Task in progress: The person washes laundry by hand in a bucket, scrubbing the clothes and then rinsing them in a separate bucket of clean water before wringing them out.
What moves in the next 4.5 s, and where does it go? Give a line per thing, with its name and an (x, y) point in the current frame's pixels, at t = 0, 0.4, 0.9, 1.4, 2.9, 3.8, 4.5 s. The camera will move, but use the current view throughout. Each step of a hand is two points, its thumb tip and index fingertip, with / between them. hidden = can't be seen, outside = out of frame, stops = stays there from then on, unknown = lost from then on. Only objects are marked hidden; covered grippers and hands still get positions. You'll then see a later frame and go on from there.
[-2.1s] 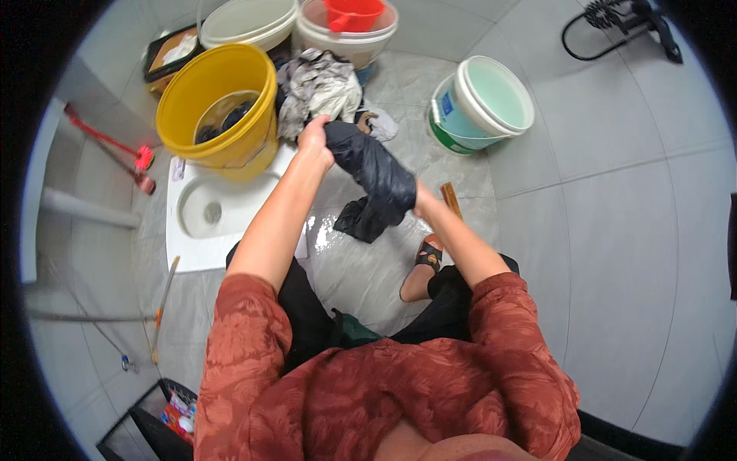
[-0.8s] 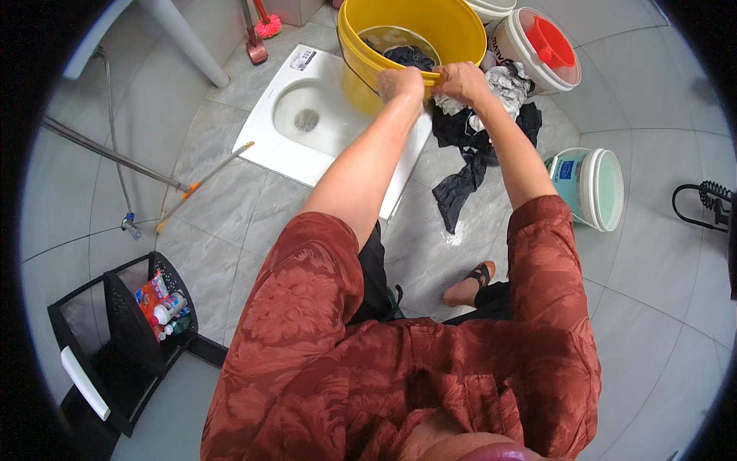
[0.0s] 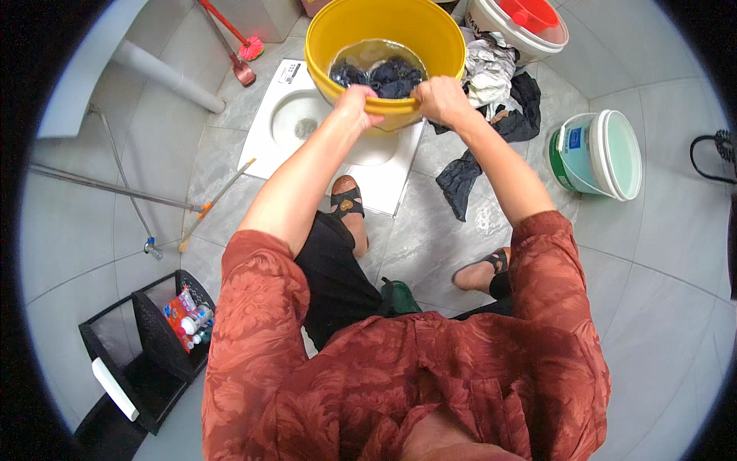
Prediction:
yellow plastic bucket: (385, 60) (432, 127) (457, 166) stops
navy blue shorts: (382, 77) (382, 77) (382, 77) (436, 175) (465, 185) (472, 163) (454, 177)
left hand: (369, 92)/(373, 95) (414, 186)/(415, 190) (393, 143)/(381, 126) (420, 120)/(427, 118) (471, 138)/(474, 143) (462, 156)/(462, 145) (479, 135)/(473, 143)
right hand: (423, 100)/(419, 99) (465, 204)/(465, 203) (470, 221)/(450, 209) (402, 196)/(404, 182) (476, 194)/(472, 190) (495, 148)/(473, 153) (458, 197)/(459, 197)

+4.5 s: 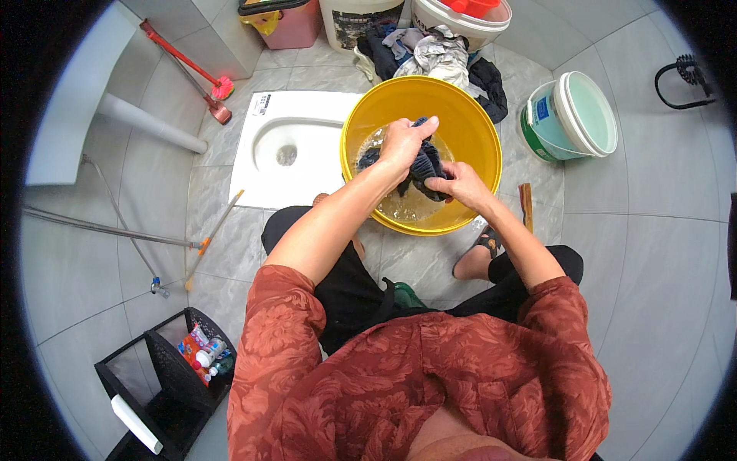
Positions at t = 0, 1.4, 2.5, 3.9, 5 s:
navy blue shorts: (419, 165) (417, 155) (418, 149) (409, 151) (415, 173)
left hand: (435, 120)/(432, 130) (402, 136)/(394, 131) (381, 121)/(387, 125) (392, 125)/(402, 129) (389, 120)/(408, 132)
right hand: (430, 184)/(432, 185) (427, 128)/(431, 113) (466, 123)/(451, 117) (408, 128)/(416, 130) (396, 159)/(402, 142)

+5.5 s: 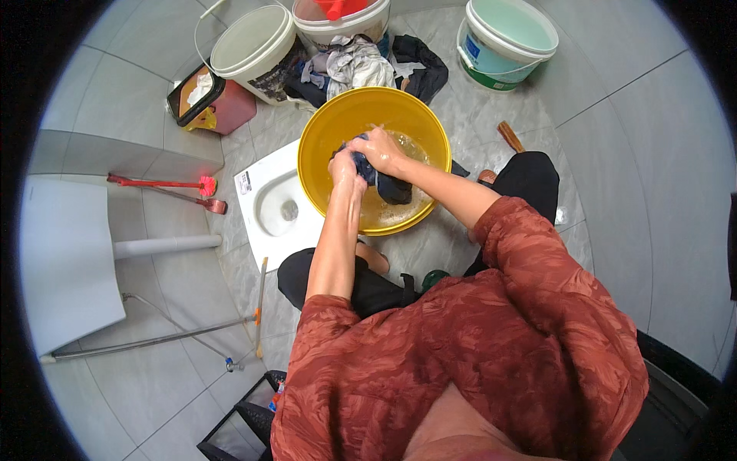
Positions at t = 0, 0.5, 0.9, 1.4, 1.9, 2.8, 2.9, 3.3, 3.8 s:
navy blue shorts: (378, 175) (378, 176) (391, 156) (362, 175) (377, 159) (398, 169) (404, 170) (379, 74) (337, 91)
left hand: (351, 145)/(354, 142) (356, 145)/(356, 142) (341, 122)/(369, 127) (347, 135)/(353, 137) (343, 126)/(348, 128) (358, 143)/(371, 137) (367, 144)/(378, 145) (359, 134)/(366, 138) (371, 148)/(373, 144)
right hand: (354, 143)/(357, 144) (361, 133)/(363, 143) (361, 155)/(377, 146) (345, 188)/(345, 168) (354, 131)/(354, 137) (358, 136)/(368, 141) (370, 135)/(377, 145) (358, 25)/(359, 34) (317, 72)/(318, 66)

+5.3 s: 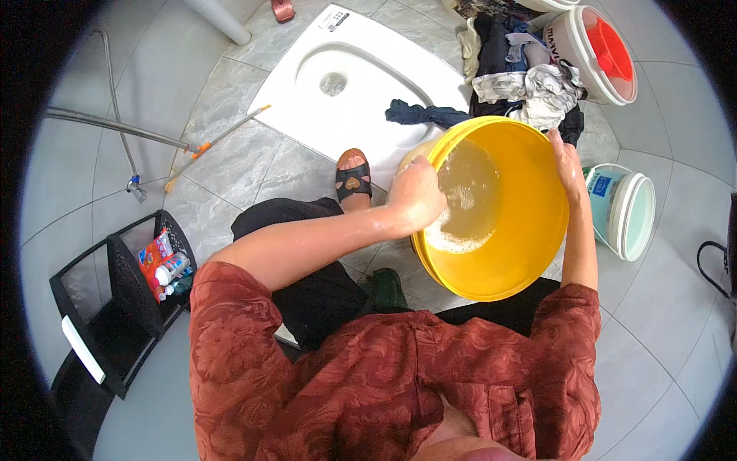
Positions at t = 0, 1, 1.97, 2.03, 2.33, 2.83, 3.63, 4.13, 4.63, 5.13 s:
yellow plastic bucket: (488, 207) (481, 198) (487, 205) (486, 206) (485, 207) (486, 197) (506, 225) (515, 227) (498, 212) (486, 199)
navy blue shorts: (428, 114) (446, 114) (551, 79) (547, 80) stops
left hand: (432, 189)/(421, 173) (411, 171)/(404, 161) (416, 166)/(405, 164) (416, 165)/(405, 163) (420, 161)/(409, 160) (431, 150)/(413, 149) (432, 193)/(426, 193) (450, 185)/(450, 183) (425, 174)/(429, 166) (411, 168)/(418, 160)
right hand: (552, 131)/(546, 156) (470, 132)/(470, 130) (531, 106)/(534, 82) (534, 105)/(535, 83) (551, 138)/(546, 132) (550, 216)/(535, 210) (585, 239)/(571, 230) (595, 242)/(585, 233) (578, 193)/(568, 198) (556, 155)/(551, 171)

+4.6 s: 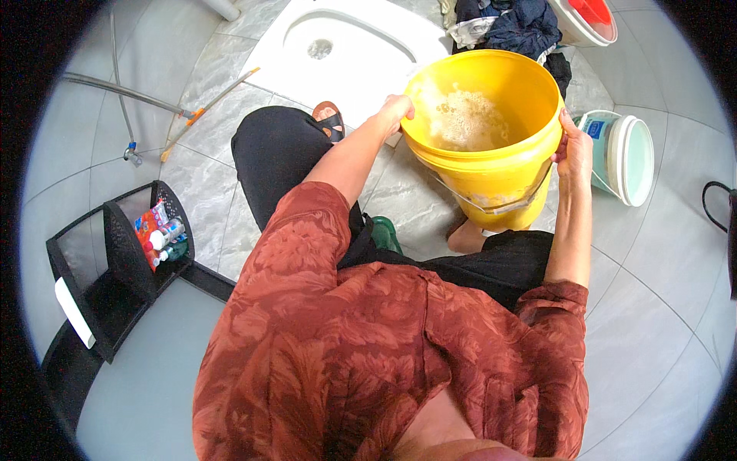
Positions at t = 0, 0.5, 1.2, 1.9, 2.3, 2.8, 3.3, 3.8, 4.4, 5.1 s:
yellow plastic bucket: (486, 138) (473, 128) (464, 125) (471, 137) (479, 126) (463, 121) (477, 127) (507, 132) (535, 132) (488, 130)
left hand: (411, 113)/(415, 108) (398, 111)/(405, 106) (394, 120)/(399, 113) (410, 140)/(411, 135) (414, 120)/(416, 114) (396, 116)/(398, 114) (411, 110)/(414, 108) (428, 93)/(429, 96) (452, 81)/(453, 86) (407, 94)/(425, 106)
right hand: (564, 111)/(555, 118) (534, 73)/(532, 91) (514, 62)/(516, 77) (517, 77)/(520, 97) (535, 71)/(532, 84) (502, 52)/(502, 63) (537, 73)/(539, 89) (599, 164)/(586, 152) (617, 178)/(608, 162) (576, 125)/(571, 138)

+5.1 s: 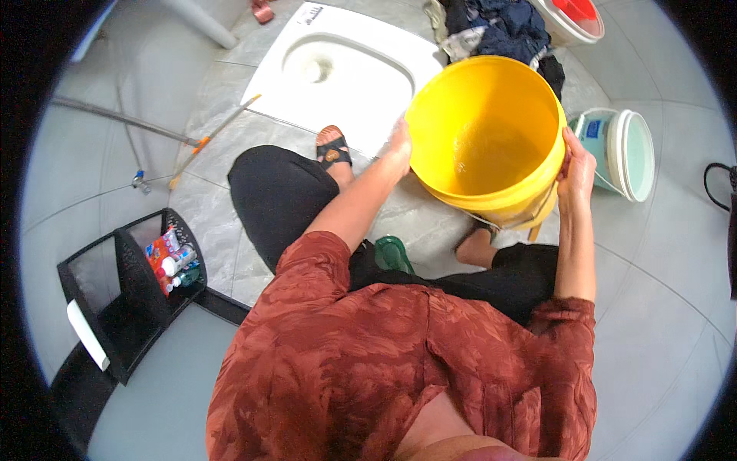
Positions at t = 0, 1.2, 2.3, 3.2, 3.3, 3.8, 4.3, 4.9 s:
yellow plastic bucket: (487, 143) (471, 129) (487, 96) (512, 64) (517, 70) (560, 127) (557, 122) (526, 95)
left hand: (405, 114)/(424, 123) (394, 110)/(410, 117) (432, 106)/(452, 108) (458, 111)/(474, 116) (462, 119)/(478, 124) (478, 147)/(493, 155) (471, 127)/(491, 133) (438, 116)/(467, 118)
right hand: (572, 128)/(568, 142) (537, 95)/(537, 101) (473, 12)/(477, 23) (376, 2)/(394, 9) (389, 2)/(407, 10) (454, 33)/(471, 47) (448, 52)/(476, 71) (412, 72)/(444, 76)

